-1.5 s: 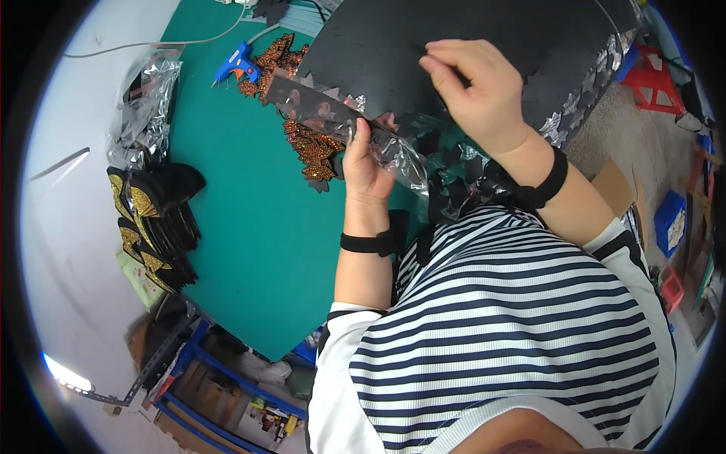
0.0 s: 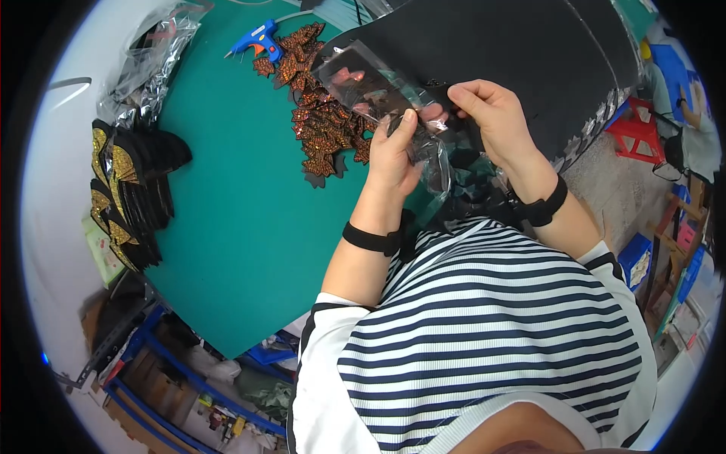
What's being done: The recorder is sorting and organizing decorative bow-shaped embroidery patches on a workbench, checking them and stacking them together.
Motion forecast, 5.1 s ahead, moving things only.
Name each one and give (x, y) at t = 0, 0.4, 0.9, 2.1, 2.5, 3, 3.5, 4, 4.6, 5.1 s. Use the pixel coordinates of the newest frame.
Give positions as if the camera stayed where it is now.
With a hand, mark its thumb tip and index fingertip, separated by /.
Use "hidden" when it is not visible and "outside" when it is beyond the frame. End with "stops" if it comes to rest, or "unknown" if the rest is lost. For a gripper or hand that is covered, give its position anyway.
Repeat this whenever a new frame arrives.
orange sequined bow patches: (438, 93) (423, 106) (503, 66) (463, 80) (487, 50) (414, 37) (385, 63) (510, 8) (455, 41) (461, 30)
clear plastic backing film with black cut-out scraps: (399, 116) (393, 119) (400, 142) (404, 133) (399, 147) (389, 126) (398, 120) (391, 124) (417, 135) (411, 130)
left hand: (410, 110)/(424, 104) (415, 116)/(411, 109) (401, 122)/(401, 113) (402, 112)/(408, 106) (316, 134)/(348, 108) (327, 94)/(345, 84) (358, 78)/(368, 66) (339, 90)/(348, 86) (385, 67)/(339, 61) (377, 88)/(365, 69)
right hand: (455, 93)/(448, 92) (433, 119)/(429, 102) (525, 69)/(518, 60) (484, 73)/(480, 70) (507, 41)/(503, 41) (428, 46)/(434, 39) (394, 80)/(402, 60) (531, 4)/(526, 5) (468, 32)/(470, 32) (479, 18)/(478, 22)

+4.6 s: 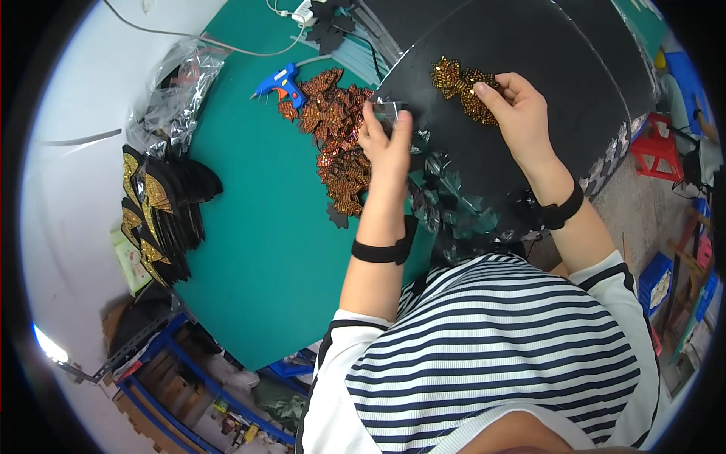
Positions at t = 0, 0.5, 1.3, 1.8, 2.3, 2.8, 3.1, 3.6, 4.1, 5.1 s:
orange sequined bow patches: (467, 91) (474, 80) (352, 100) hidden hidden hidden hidden hidden hidden hidden
clear plastic backing film with black cut-out scraps: (433, 182) (428, 178) (423, 174) (422, 166) stops
black bow-shaped cutouts: (329, 34) (329, 34) (329, 34) (329, 34) (350, 33) (328, 38) (319, 50) (326, 48) (317, 44) hidden
left hand: (402, 118)/(360, 109) (395, 140)/(383, 119) (385, 123)/(368, 132) (348, 75)/(348, 75) (335, 42)/(353, 19) (334, 85)/(346, 71) (314, 127)/(331, 105) (330, 65)/(320, 44) (331, 55)/(324, 47) (326, 95)/(326, 86)
right hand: (479, 87)/(482, 84) (489, 71)/(489, 73) (439, 104)/(440, 96) (441, 147)/(437, 125) (452, 148)/(451, 135) (453, 146)/(451, 136) (453, 144)/(450, 136) (454, 140)/(453, 135) stops

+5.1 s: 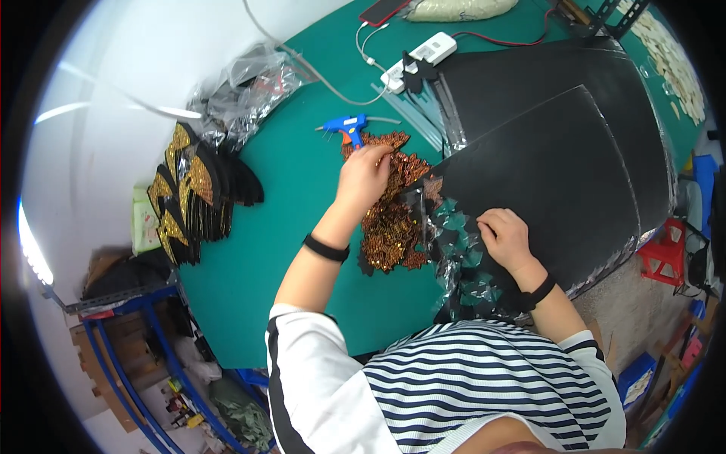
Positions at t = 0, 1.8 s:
clear plastic backing film with black cut-out scraps: (451, 241) (446, 255)
left hand: (386, 157)/(388, 148) (422, 245)/(416, 238)
right hand: (485, 225)/(485, 222) outside

